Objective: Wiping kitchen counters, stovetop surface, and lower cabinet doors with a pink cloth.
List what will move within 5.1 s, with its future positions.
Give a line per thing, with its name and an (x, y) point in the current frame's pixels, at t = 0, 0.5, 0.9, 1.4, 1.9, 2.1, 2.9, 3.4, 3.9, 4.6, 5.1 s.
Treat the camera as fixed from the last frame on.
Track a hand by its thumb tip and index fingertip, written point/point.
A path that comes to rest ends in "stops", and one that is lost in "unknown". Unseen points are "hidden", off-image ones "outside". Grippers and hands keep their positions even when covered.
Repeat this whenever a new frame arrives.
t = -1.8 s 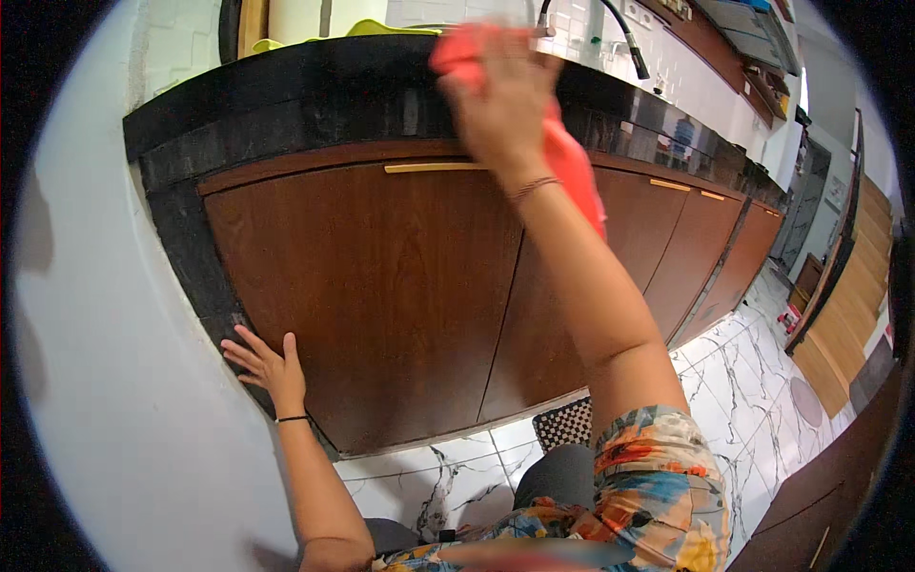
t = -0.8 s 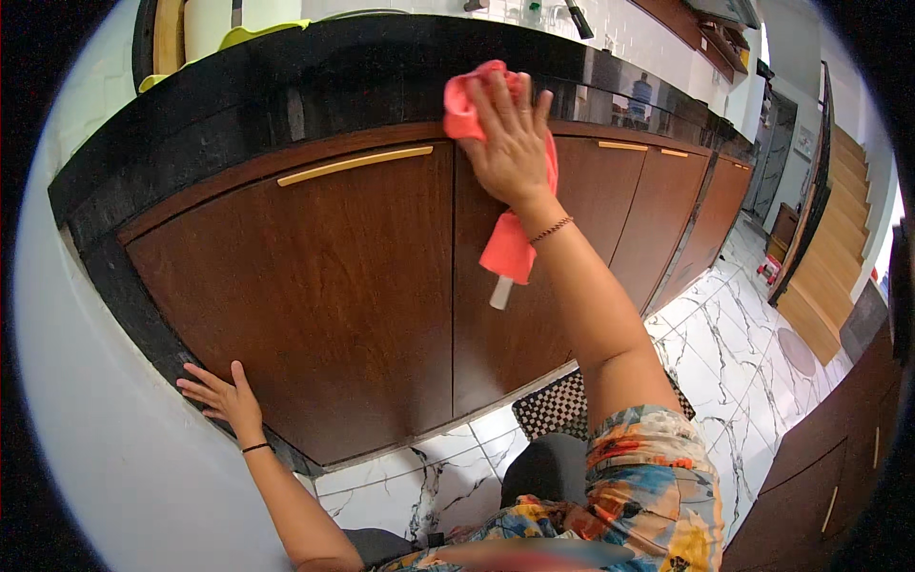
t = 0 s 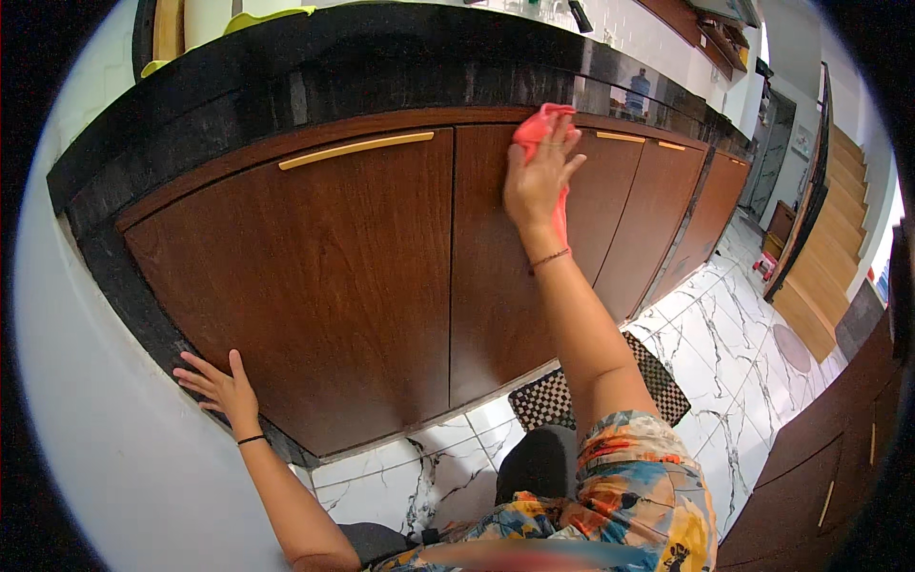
pink cloth: (546, 150) (579, 242) (466, 286) (425, 371) (485, 326) (581, 215) (603, 169) (645, 176) (631, 199) (559, 298) (424, 315)
right hand: (504, 148)/(544, 112) (585, 183)/(611, 175) (502, 269)/(473, 251) (458, 347)/(461, 307) (522, 283)/(502, 279) (587, 208)/(586, 205) (558, 170)/(587, 148) (610, 162)/(621, 164) (594, 181)/(620, 186) (539, 283)/(553, 284) (419, 340)/(406, 310)

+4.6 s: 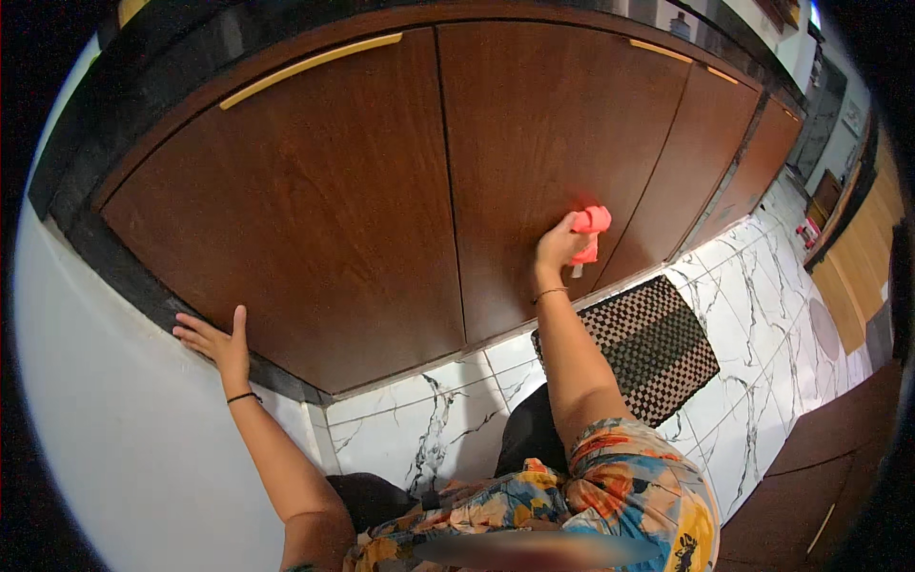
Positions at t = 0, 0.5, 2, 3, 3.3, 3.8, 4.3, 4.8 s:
pink cloth: (588, 232) (431, 246) (322, 288) (166, 176) (238, 267) (179, 197) (330, 20) (463, 9)
left hand: (235, 309)/(174, 319) (240, 308)/(177, 320) (224, 305)/(193, 304) (209, 344)/(189, 321) (209, 355)/(188, 323) (236, 311)/(192, 314) (238, 305)/(192, 314) (232, 303)/(189, 314)
right hand: (565, 213)/(581, 216) (427, 274)/(410, 242) (334, 317)/(298, 303) (192, 224)/(148, 208) (261, 298)/(230, 290) (212, 226)/(170, 233) (334, 56)/(318, 17) (449, 41)/outside

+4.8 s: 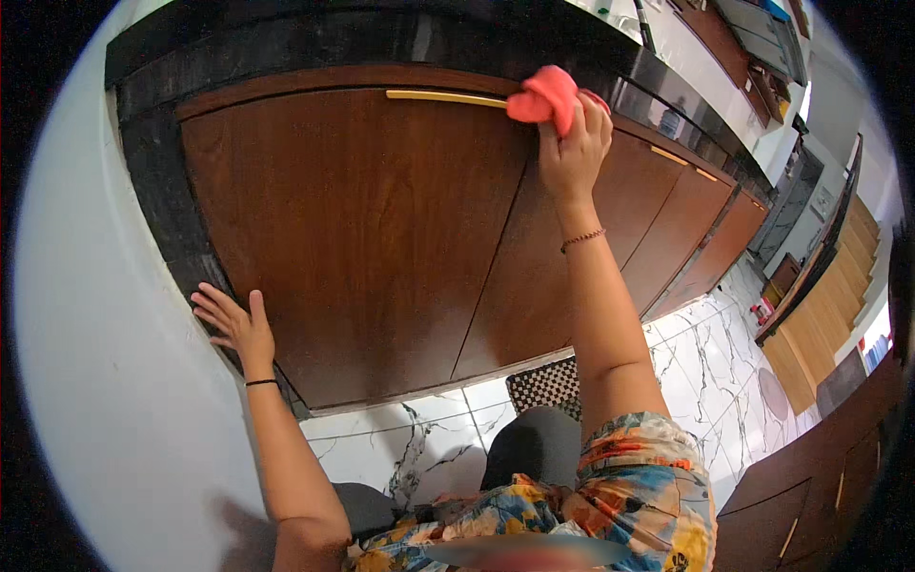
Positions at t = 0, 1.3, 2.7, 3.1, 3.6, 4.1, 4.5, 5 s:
pink cloth: (552, 100) (700, 177) (687, 189) (521, 183) (434, 277) (468, 182) (401, 357) (352, 136)
right hand: (533, 120)/(559, 94) (682, 170)/(685, 166) (661, 174)/(677, 168) (512, 206)/(513, 171) (422, 296)/(414, 273) (435, 212)/(444, 168) (407, 368)/(383, 357) (341, 173)/(316, 131)

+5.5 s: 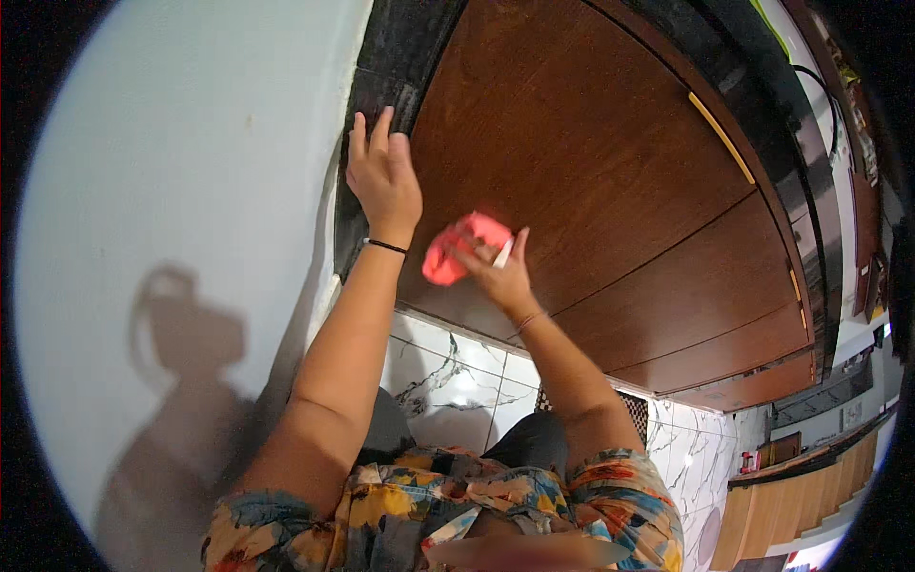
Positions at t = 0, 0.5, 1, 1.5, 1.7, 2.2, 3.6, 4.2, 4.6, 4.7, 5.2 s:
pink cloth: (466, 247) (418, 99) (409, 92) outside (698, 88) (714, 194) (609, 377) (563, 354) (574, 306) (544, 328) (615, 293)
left hand: (402, 138)/(369, 110) (291, 134)/(318, 62) (313, 122)/(331, 63) (420, 125)/(391, 79) unknown
right hand: (473, 260)/(450, 241) (419, 134)/(399, 108) (427, 118)/(392, 95) (617, 24)/outside (692, 113)/(705, 68) (696, 213)/(715, 189) (615, 366)/(613, 369) (591, 345)/(569, 342) (547, 324)/(571, 309) (529, 348)/(544, 327) (587, 300)/(608, 287)

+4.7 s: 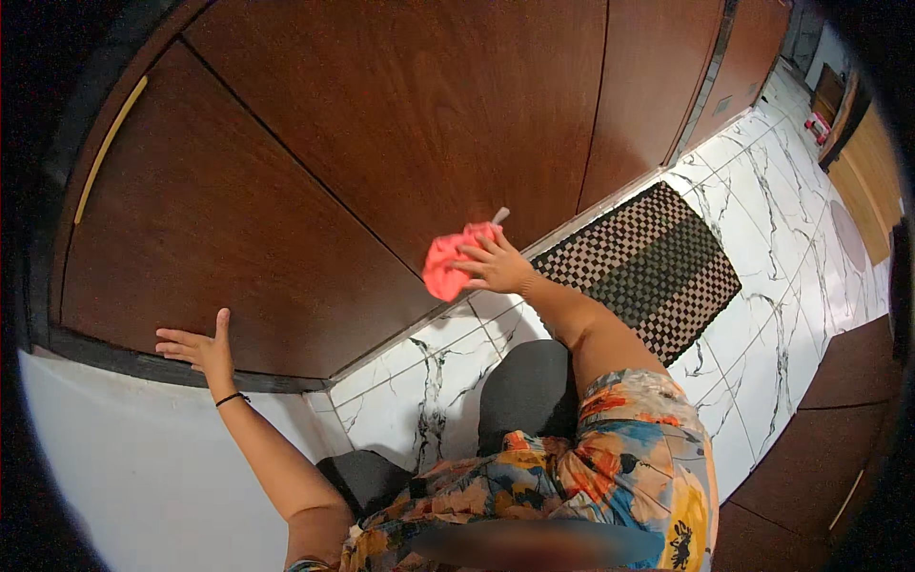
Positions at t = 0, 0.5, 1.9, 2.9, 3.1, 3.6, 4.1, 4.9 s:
pink cloth: (459, 257) (450, 172) (54, 178) (124, 104) outside (137, 145) (166, 219) outside
right hand: (467, 286)/(455, 258) (437, 210)/(432, 181) unknown

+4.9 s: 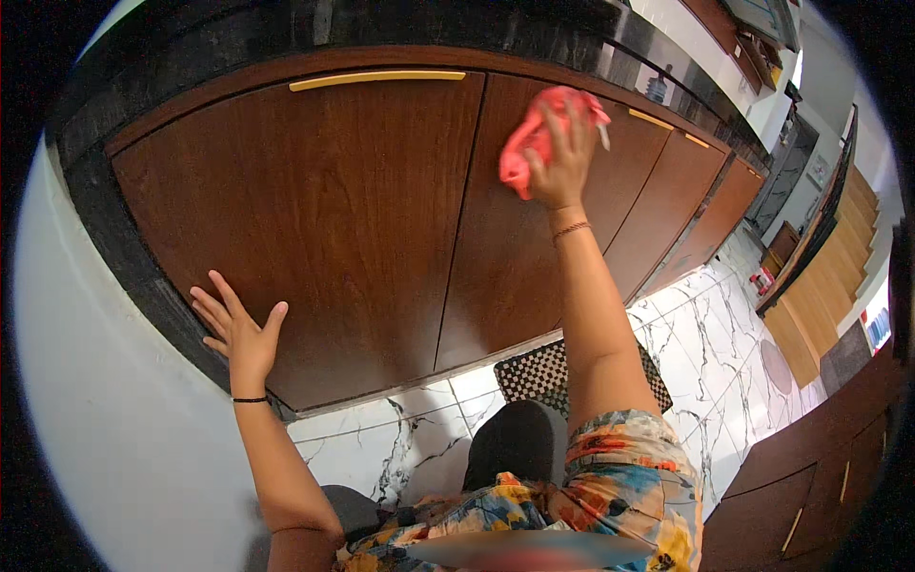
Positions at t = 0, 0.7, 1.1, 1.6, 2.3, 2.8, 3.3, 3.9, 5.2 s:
pink cloth: (549, 137) (468, 173) (363, 286) (158, 196) (155, 236) (147, 244) (235, 366) (116, 190) (670, 51)
right hand: (523, 148)/(542, 109) (450, 188)/(457, 167) (400, 278)/(393, 244) (456, 240)/(485, 199) unknown

